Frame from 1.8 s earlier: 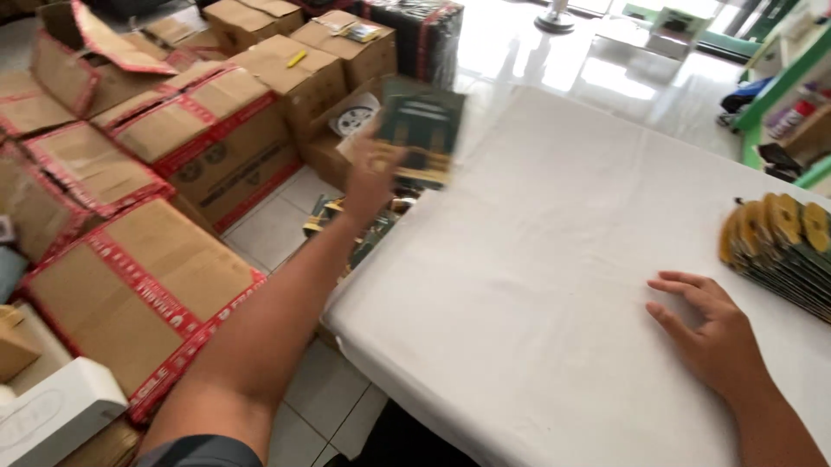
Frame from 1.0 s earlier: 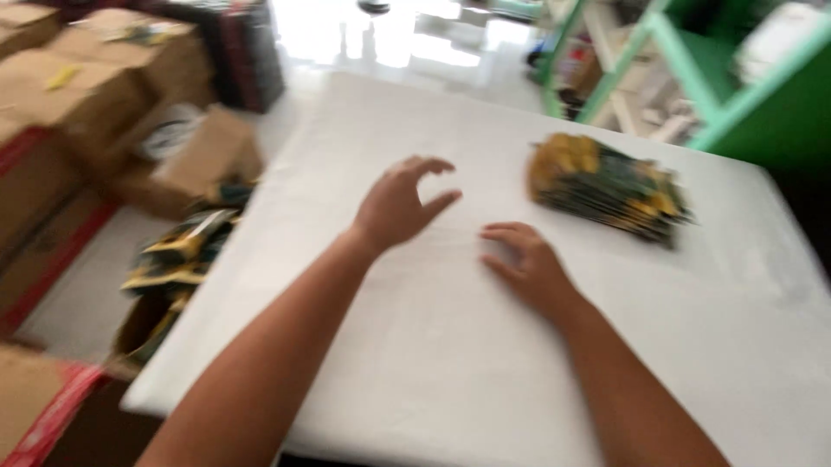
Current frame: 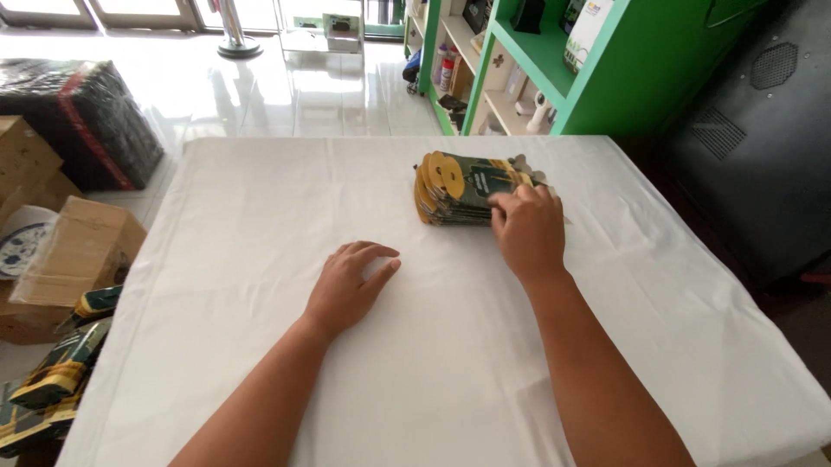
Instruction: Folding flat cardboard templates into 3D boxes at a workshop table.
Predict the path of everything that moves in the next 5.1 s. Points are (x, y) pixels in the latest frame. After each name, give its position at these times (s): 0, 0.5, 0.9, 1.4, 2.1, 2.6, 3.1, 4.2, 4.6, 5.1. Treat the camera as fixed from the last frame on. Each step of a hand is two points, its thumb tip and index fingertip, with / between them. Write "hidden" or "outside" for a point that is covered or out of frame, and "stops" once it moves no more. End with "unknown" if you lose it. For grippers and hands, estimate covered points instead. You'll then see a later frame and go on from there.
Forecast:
green and gold cardboard box template: (488, 180) (515, 174) (388, 207) (400, 227) (395, 232) (396, 234) (400, 242) (384, 243) (383, 242) (395, 245)
left hand: (396, 260)/(398, 255) (396, 254)/(393, 243) (359, 235)/(356, 209) (389, 253)/(369, 223) (394, 255)/(346, 199) (414, 284)/(365, 200) (424, 278)/(369, 205) (351, 235)/(358, 212) (388, 264)/(384, 224) (398, 285)/(398, 258)
right hand: (496, 211)/(492, 204) (536, 199)/(523, 182) (437, 237)/(443, 219) (423, 251)/(429, 201) (428, 248)/(438, 200) (408, 272)/(406, 204) (422, 255)/(422, 219) (432, 256)/(415, 226) (400, 282)/(412, 243) (390, 301)/(413, 252)

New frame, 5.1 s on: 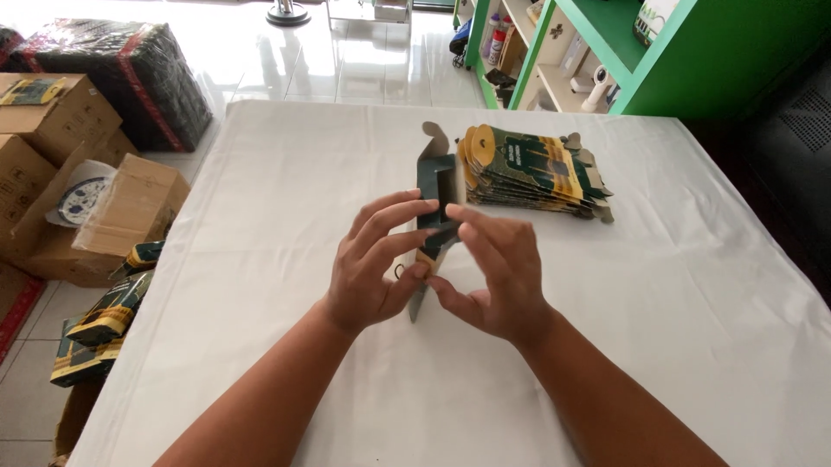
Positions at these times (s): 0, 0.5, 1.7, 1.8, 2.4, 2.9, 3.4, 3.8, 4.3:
green and gold cardboard box template: (436, 223) (437, 225) (439, 214) (459, 211) (445, 223) (442, 222) (442, 222) (431, 215) (446, 214)
left hand: (434, 267)/(436, 237) (421, 257)/(419, 219) (392, 233)/(389, 186) (409, 240)/(413, 197) (441, 273)/(441, 236) (442, 268)/(439, 248) (444, 263)/(433, 255) (451, 264)/(409, 235) (416, 231)/(404, 218)
right hand: (424, 283)/(455, 232) (437, 266)/(443, 234) (471, 238)/(494, 209) (492, 223)/(504, 187) (463, 274)/(451, 246) (454, 262)/(466, 243) (451, 262)/(452, 254) (446, 304)/(426, 246) (506, 257)/(529, 211)

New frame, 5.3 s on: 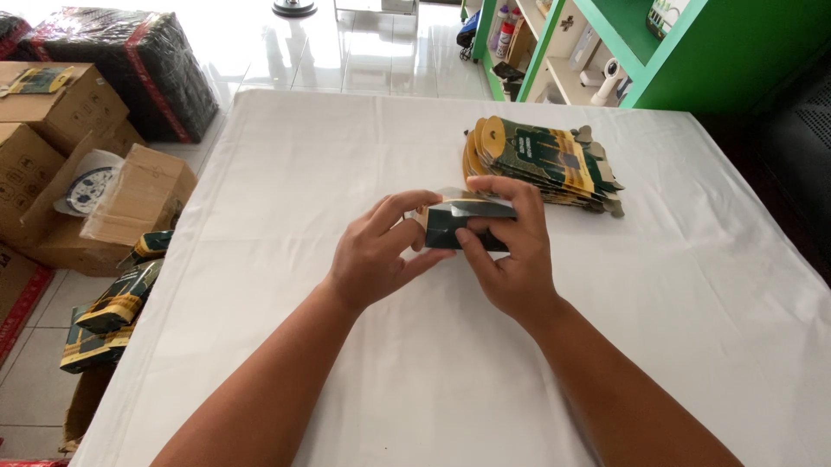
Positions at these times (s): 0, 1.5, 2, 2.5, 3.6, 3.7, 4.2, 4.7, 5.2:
green and gold cardboard box template: (465, 223) (450, 230) (453, 231) (435, 218) (440, 199) (439, 201) (444, 220) (461, 245) (455, 238)
left hand: (445, 249)/(414, 251) (457, 246)/(456, 224) (461, 253)/(458, 233) (443, 224)/(438, 221) (436, 218)/(410, 172) (430, 218)/(402, 159) (471, 281)/(446, 201) (473, 311)/(469, 248) (466, 294)/(444, 231)
right hand: (456, 227)/(471, 240) (467, 230)/(470, 233) (466, 228)/(475, 234) (453, 242)/(469, 206) (469, 225)/(491, 198) (463, 237)/(504, 195) (472, 241)/(471, 204) (488, 221)/(485, 200) (463, 237)/(471, 179)

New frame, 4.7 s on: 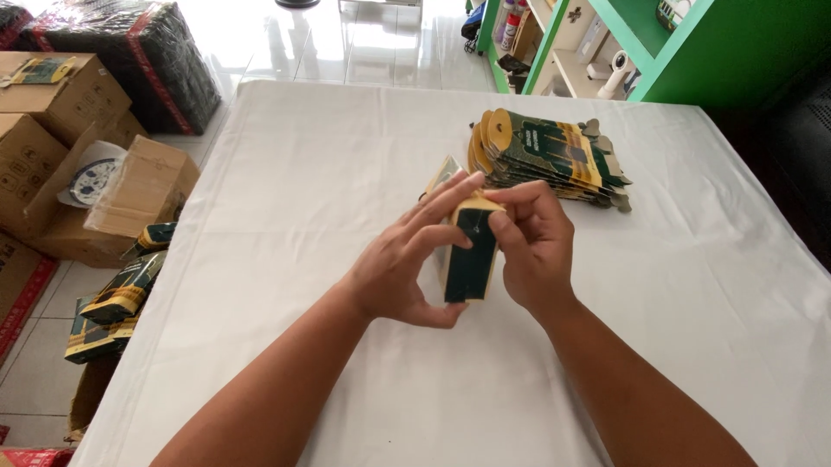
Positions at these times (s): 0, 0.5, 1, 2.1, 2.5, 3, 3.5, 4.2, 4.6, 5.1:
green and gold cardboard box template: (465, 240) (460, 234) (454, 206) (446, 171) (451, 151) (450, 212) (432, 206) (440, 222) stops
left hand: (477, 307)/(474, 243) (470, 290)/(448, 226) (469, 254)/(442, 196) (419, 192)/(393, 150) (397, 183)/(388, 174) (469, 266)/(404, 144) (453, 243)/(393, 150) (455, 254)/(422, 160) (449, 246)/(411, 157) (411, 202)/(415, 176)
right hand: (493, 216)/(490, 195) (467, 232)/(476, 174) (445, 247)/(499, 166) (484, 208)/(547, 143) (506, 186)/(528, 160) (488, 228)/(489, 173) (512, 212)/(515, 166) (479, 234)/(474, 228) (478, 224)/(478, 201) (474, 219)/(475, 190)

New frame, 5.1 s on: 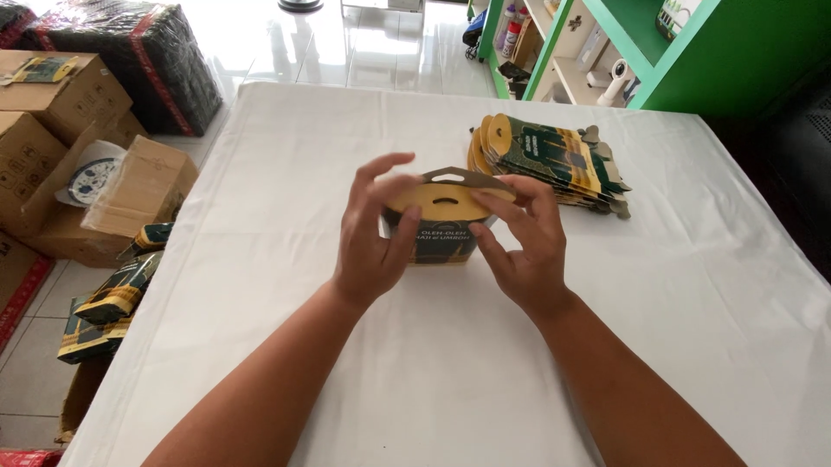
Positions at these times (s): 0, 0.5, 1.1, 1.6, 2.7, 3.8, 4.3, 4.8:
green and gold cardboard box template: (444, 221) (444, 221) (443, 219) (447, 223) (451, 228) (57, 251) hidden hidden
left hand: (412, 204)/(416, 178) (435, 219)/(419, 192) (433, 213)/(418, 194) (441, 222)/(418, 174) (450, 228)/(449, 210) (24, 269)/(4, 260) (264, 182)/(241, 147) (445, 240)/(437, 207)
right hand: (475, 223)/(477, 194) (482, 220)/(491, 190) (479, 217)/(488, 184) (479, 224)/(494, 185) (497, 236)/(494, 200) (458, 265)/(452, 246) (444, 252)/(441, 236) (529, 189)/(541, 147)

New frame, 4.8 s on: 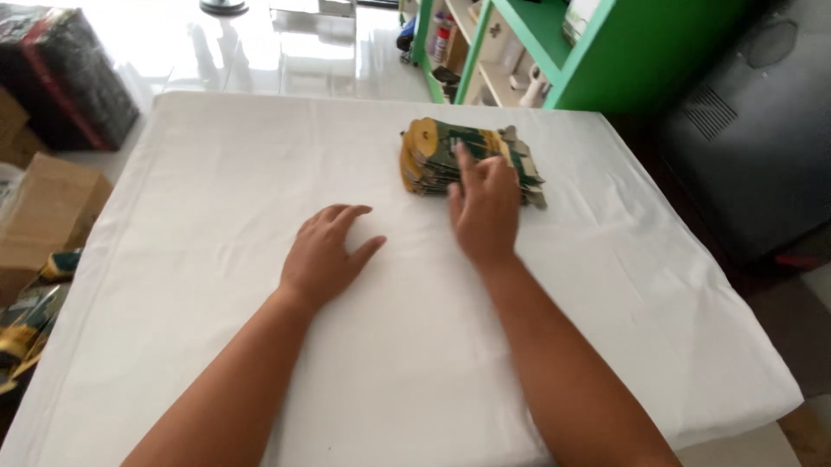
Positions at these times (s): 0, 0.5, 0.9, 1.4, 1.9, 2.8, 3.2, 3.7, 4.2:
green and gold cardboard box template: (473, 147) (476, 154) (483, 133) (388, 181) (397, 196) (384, 203) (389, 210) (378, 202) (389, 206)
left hand: (379, 240)/(370, 209) (375, 226)/(370, 209) (345, 191)/(346, 169) (361, 206)/(355, 193) (371, 225)/(357, 198) (382, 253)/(300, 159) (355, 220)/(368, 208) (363, 207)/(375, 189) (382, 237)/(364, 185)
right hand: (455, 186)/(461, 146) (493, 183)/(494, 172) (493, 168)/(499, 167) (417, 205)/(416, 170) (428, 208)/(420, 183) (409, 213)/(404, 179) (402, 220)/(388, 201) (398, 242)/(403, 219) (389, 246)/(398, 215)

